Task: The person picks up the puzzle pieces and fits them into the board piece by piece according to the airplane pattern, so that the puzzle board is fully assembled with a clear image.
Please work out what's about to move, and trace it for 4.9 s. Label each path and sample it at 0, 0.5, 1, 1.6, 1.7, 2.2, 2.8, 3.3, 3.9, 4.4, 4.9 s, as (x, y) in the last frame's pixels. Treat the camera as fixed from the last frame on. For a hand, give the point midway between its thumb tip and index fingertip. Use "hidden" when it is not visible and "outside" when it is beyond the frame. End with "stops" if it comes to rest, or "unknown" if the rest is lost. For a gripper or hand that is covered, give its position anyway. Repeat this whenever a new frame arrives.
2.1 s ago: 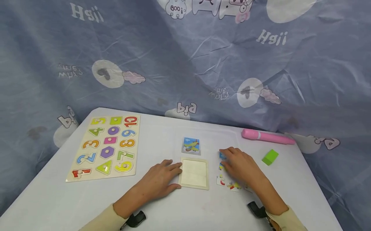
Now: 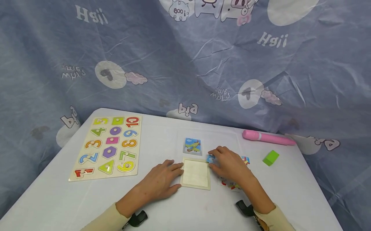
blue sky corner puzzle piece: (211, 158) (202, 161) (195, 162) (191, 164) (190, 164) stops
right hand: (214, 161) (205, 162) (198, 164) (194, 165) (194, 165) (192, 165) (191, 166) (190, 165) (192, 166) (203, 163) (218, 158)

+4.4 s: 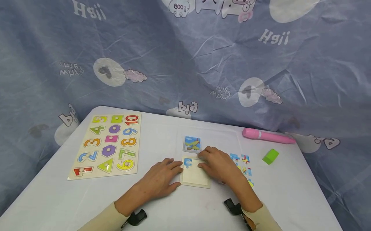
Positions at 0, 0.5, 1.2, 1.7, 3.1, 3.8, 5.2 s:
blue sky edge puzzle piece: (235, 157) (234, 156) (234, 156) (234, 156) (226, 157) (211, 160) (196, 161)
right hand: (203, 162) (218, 157) (235, 157) (237, 157) (230, 158) (215, 161) (199, 164)

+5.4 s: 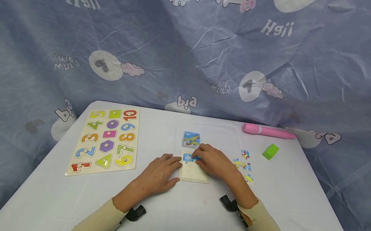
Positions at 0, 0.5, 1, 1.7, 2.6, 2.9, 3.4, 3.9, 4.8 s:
right hand: (198, 161) (199, 161) (205, 158) (224, 154) (244, 156) (247, 156) stops

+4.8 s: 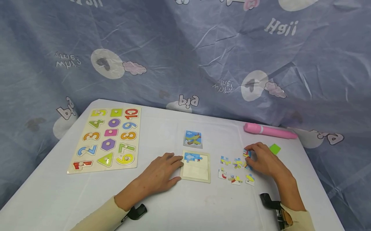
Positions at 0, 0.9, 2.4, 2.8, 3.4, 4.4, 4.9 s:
red airplane tail puzzle piece: (247, 154) (234, 154) (209, 158) (205, 158) stops
right hand: (250, 155) (237, 156) (212, 161) (208, 161) (207, 163) (222, 161) (228, 162)

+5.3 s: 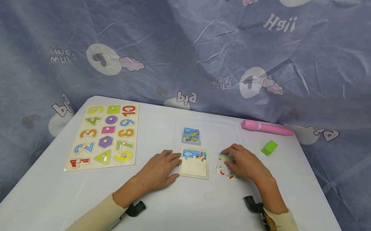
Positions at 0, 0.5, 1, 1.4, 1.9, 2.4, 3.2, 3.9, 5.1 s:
blue and yellow wing puzzle piece: (223, 158) (223, 158) (220, 157) (214, 157) (204, 158) (195, 159) (187, 161) stops
right hand: (229, 159) (228, 158) (226, 158) (220, 159) (210, 159) (200, 159) (192, 162) (191, 163) (199, 160)

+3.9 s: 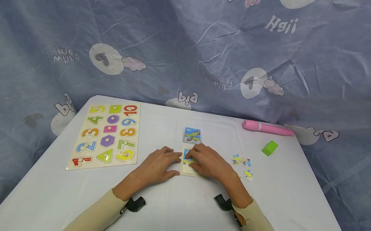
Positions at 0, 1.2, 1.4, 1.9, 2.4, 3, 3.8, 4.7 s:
yellow airplane body puzzle piece: (237, 160) (237, 160) (237, 160) (237, 160) (237, 160) (237, 160) (237, 160) (228, 159)
right hand: (193, 163) (201, 160) (206, 159) (219, 157) (229, 156) (236, 158) (239, 160) (231, 160)

